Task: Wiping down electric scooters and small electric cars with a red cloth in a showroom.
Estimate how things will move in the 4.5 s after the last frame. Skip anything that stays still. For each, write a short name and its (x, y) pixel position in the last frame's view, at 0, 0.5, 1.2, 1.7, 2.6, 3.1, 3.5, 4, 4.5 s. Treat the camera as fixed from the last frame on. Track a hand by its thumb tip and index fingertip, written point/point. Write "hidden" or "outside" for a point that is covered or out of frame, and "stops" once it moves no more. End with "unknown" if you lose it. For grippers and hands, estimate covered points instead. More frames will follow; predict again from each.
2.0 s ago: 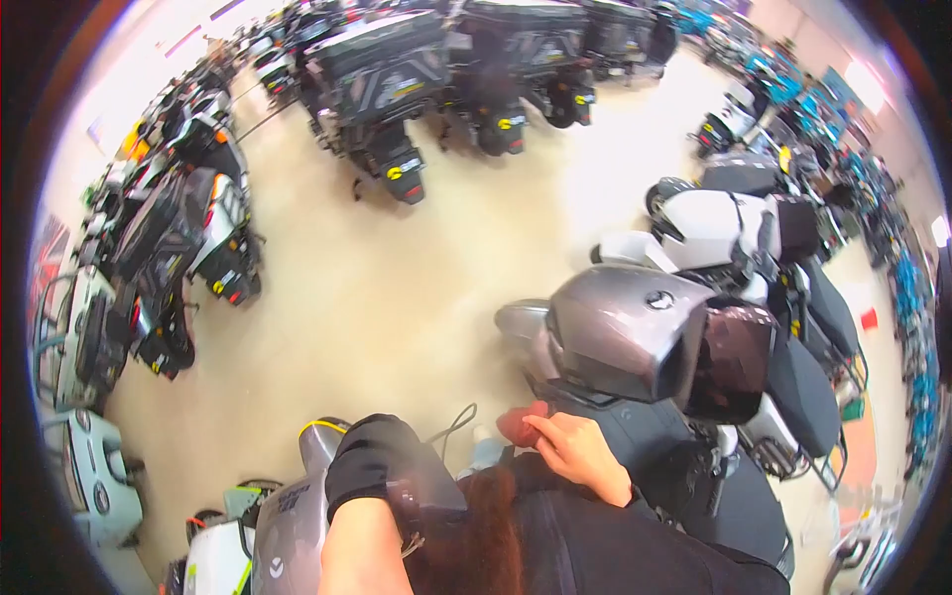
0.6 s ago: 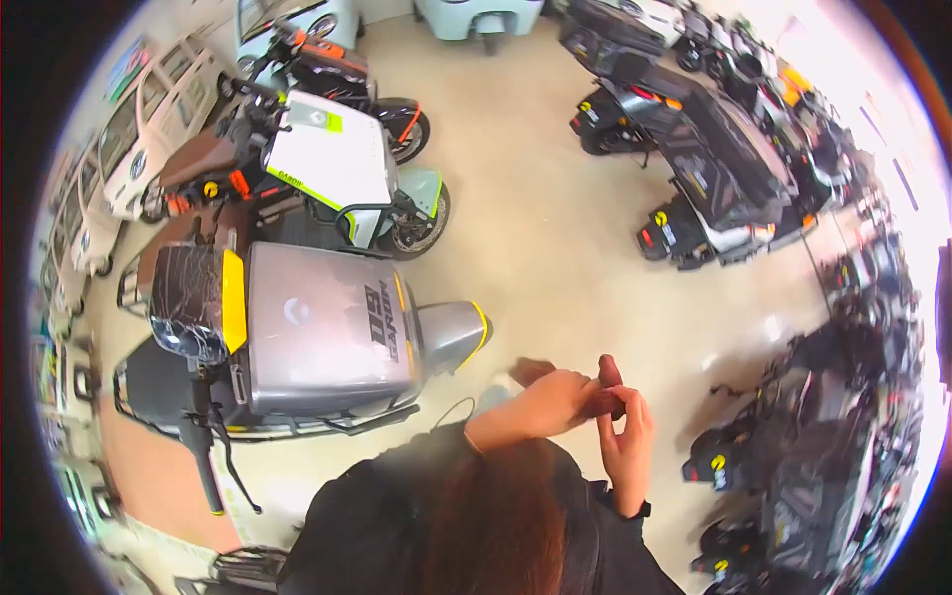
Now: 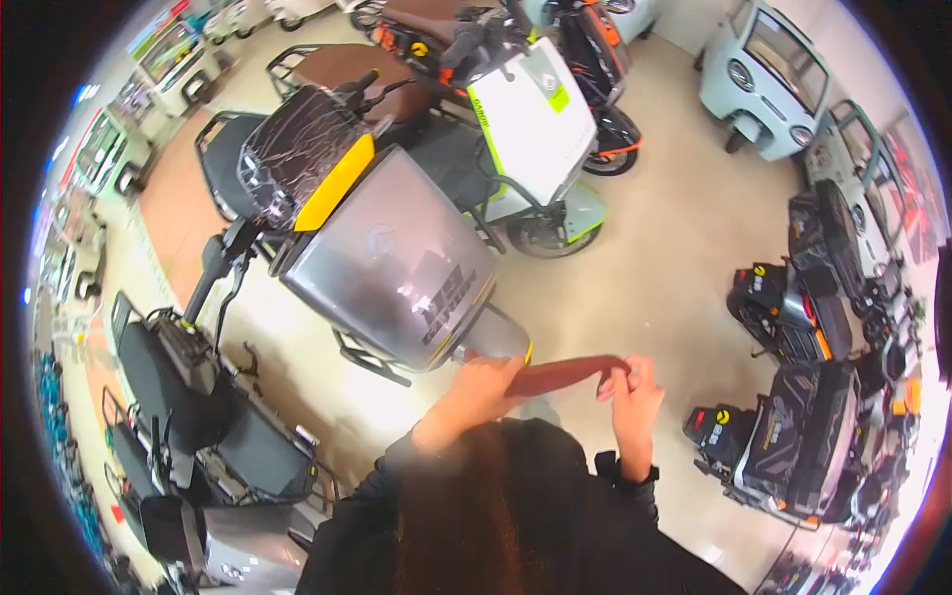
red cleaning cloth: (565, 373) (559, 301) (352, 260) (350, 258) (387, 281) (404, 295) (414, 304) (432, 324) (447, 334)
left hand: (520, 395)/(513, 373) (481, 383)/(476, 369) (296, 290)/(295, 295) (310, 291)/(295, 289) (351, 323)/(339, 326) (361, 325)/(342, 333) (375, 332)/(353, 336) (391, 347)/(372, 349) (390, 355)/(379, 353)
right hand: (612, 375)/(619, 366) (598, 284)/(604, 266) (359, 191)/(373, 160) (366, 196)/(374, 166) (390, 239)/(386, 203) (412, 261)/(402, 231) (425, 272)/(416, 244) (448, 295)/(441, 267) (485, 322)/(471, 296)

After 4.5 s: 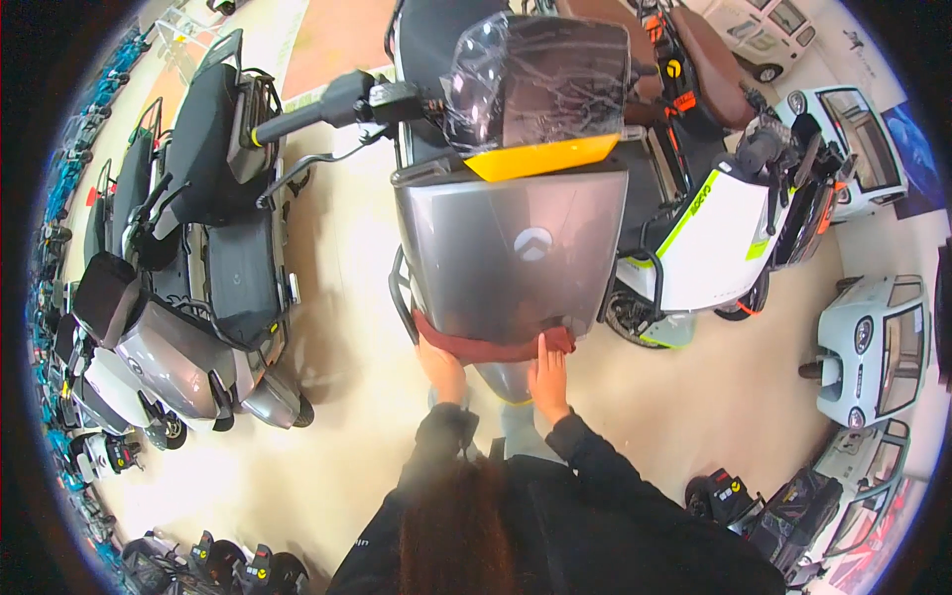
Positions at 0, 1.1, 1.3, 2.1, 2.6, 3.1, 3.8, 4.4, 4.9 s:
red cleaning cloth: (494, 351) (468, 235) (472, 259) (521, 291) (542, 207) (549, 199) (548, 302) (555, 332) (552, 443)
left hand: (430, 328)/(419, 310) (393, 185)/(404, 168) (403, 211)/(409, 192) (458, 252)/(407, 239) (480, 184)/(433, 179) (478, 187)/(431, 178) (512, 278)/(475, 253) (532, 325)/(538, 305) (518, 432)/(510, 418)
right hand: (532, 365)/(543, 335) (535, 214)/(562, 173) (527, 247)/(553, 210) (581, 278)/(615, 258) (607, 161)/(621, 143) (608, 162)/(624, 145) (592, 292)/(603, 270) (571, 347)/(578, 343) (589, 442)/(590, 440)

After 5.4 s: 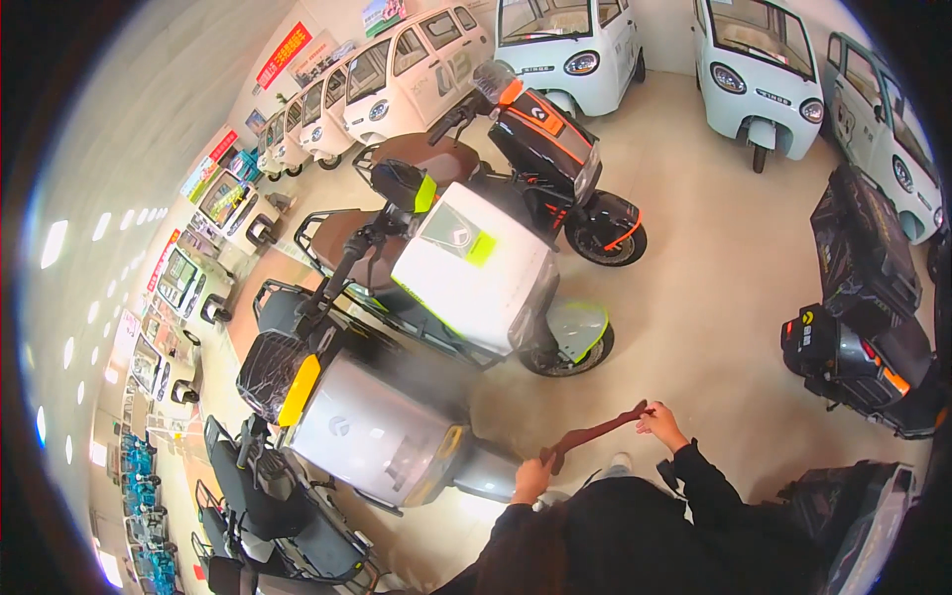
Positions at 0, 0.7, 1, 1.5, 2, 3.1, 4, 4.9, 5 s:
red cleaning cloth: (595, 431) (593, 380) (521, 308) (441, 236) (435, 241) (492, 252) (478, 277) (457, 284) (478, 300)
left hand: (553, 455)/(542, 470) (544, 383)/(544, 401) (474, 323)/(487, 332) (412, 265)/(399, 279) (413, 269)/(395, 285) (473, 282)/(452, 299) (458, 284)/(444, 293) (438, 305)/(427, 305) (460, 321)/(445, 323)
right hand: (640, 416)/(641, 414) (644, 368)/(646, 367) (571, 280)/(571, 272) (441, 203)/(448, 180) (445, 211)/(447, 187) (496, 225)/(495, 206) (496, 258)/(480, 244) (465, 260)/(451, 239) (482, 279)/(466, 263)

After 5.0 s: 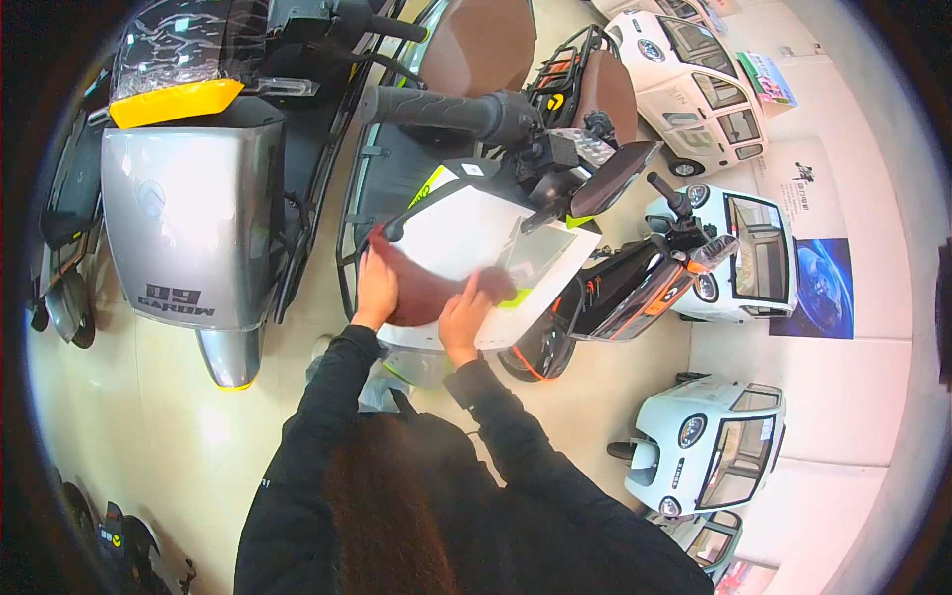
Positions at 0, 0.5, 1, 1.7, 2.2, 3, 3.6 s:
red cleaning cloth: (425, 293) (427, 323) (523, 253) (533, 253) (492, 309) (437, 369) (523, 410)
left hand: (388, 266)/(380, 240) (387, 296)/(375, 266) (498, 244)/(462, 219) (497, 241)/(461, 219) (475, 302)/(456, 284) (427, 327)/(407, 310) (508, 379)/(498, 369)
right hand: (457, 296)/(477, 269) (462, 327)/(496, 311) (581, 239)/(599, 235) (580, 249)/(590, 243) (526, 313)/(524, 307) (452, 397)/(448, 399) (540, 447)/(539, 447)

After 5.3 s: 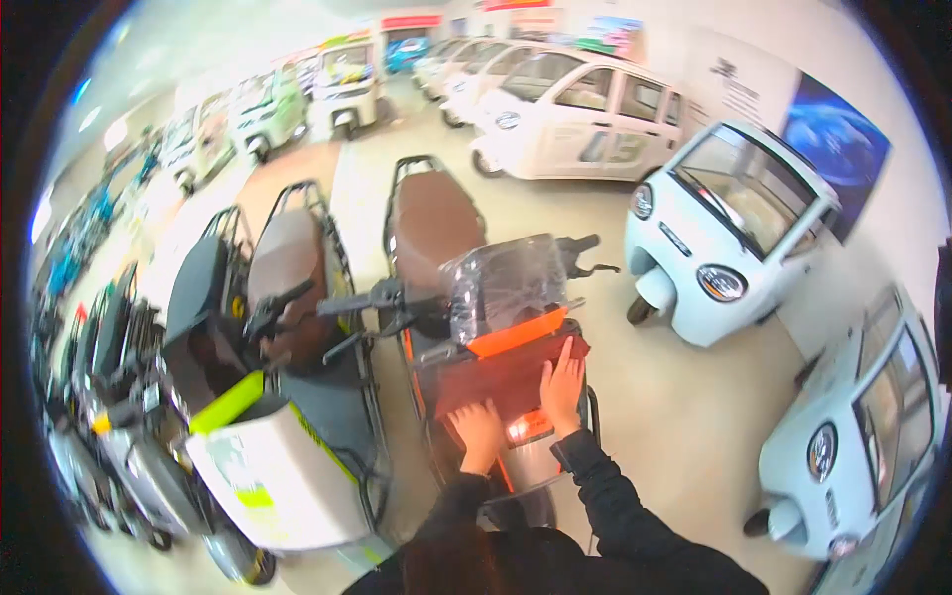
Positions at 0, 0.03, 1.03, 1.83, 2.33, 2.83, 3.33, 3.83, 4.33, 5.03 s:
red cleaning cloth: (506, 379) (513, 379) (541, 449) (509, 384) (499, 392) (491, 448) (490, 484) (528, 489) (586, 496) (570, 409)
left hand: (489, 401)/(473, 400) (491, 403)/(477, 404) (527, 476)/(512, 467) (463, 370)/(443, 371) (469, 394)/(441, 384) (457, 445)/(438, 432) (455, 469)/(444, 457) (511, 464)/(497, 455) (565, 469)/(562, 444) (543, 399)/(527, 380)
right hand: (551, 364)/(575, 340) (553, 365)/(577, 340) (580, 430)/(593, 412) (563, 375)/(578, 348) (533, 368)/(557, 344) (521, 434)/(544, 411) (526, 512)/(531, 483) (559, 523)/(561, 512) (625, 537)/(622, 536) (627, 464)/(622, 464)

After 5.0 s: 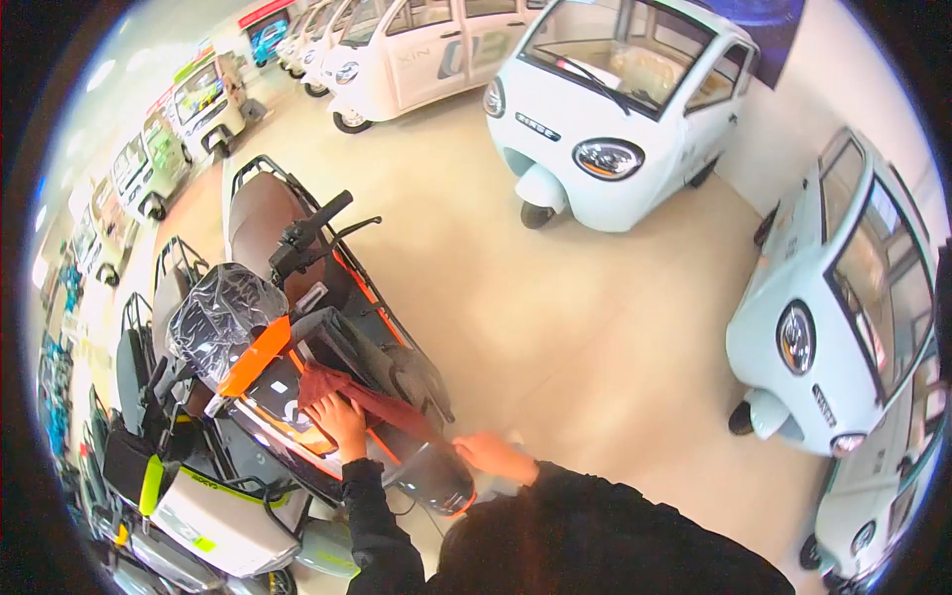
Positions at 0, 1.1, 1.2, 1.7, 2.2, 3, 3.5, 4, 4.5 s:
red cleaning cloth: (372, 403) (367, 369) (353, 370) (341, 366) (345, 367) (404, 406) (453, 449) (423, 364) (446, 398)
left hand: (352, 395)/(325, 384) (351, 404)/(325, 419) (332, 406)/(314, 427) (309, 380)/(293, 407) (317, 384)/(301, 409) (390, 417)/(374, 438) (445, 467)/(444, 477) (459, 398)/(425, 406) (470, 415)/(455, 425)
right hand: (457, 449)/(456, 447) (369, 295)/(366, 301) (344, 300)/(342, 300) (334, 312)/(323, 311) (332, 327)/(322, 311) (398, 365)/(396, 363) (435, 433)/(434, 434) (403, 324)/(393, 326) (437, 375)/(422, 371)

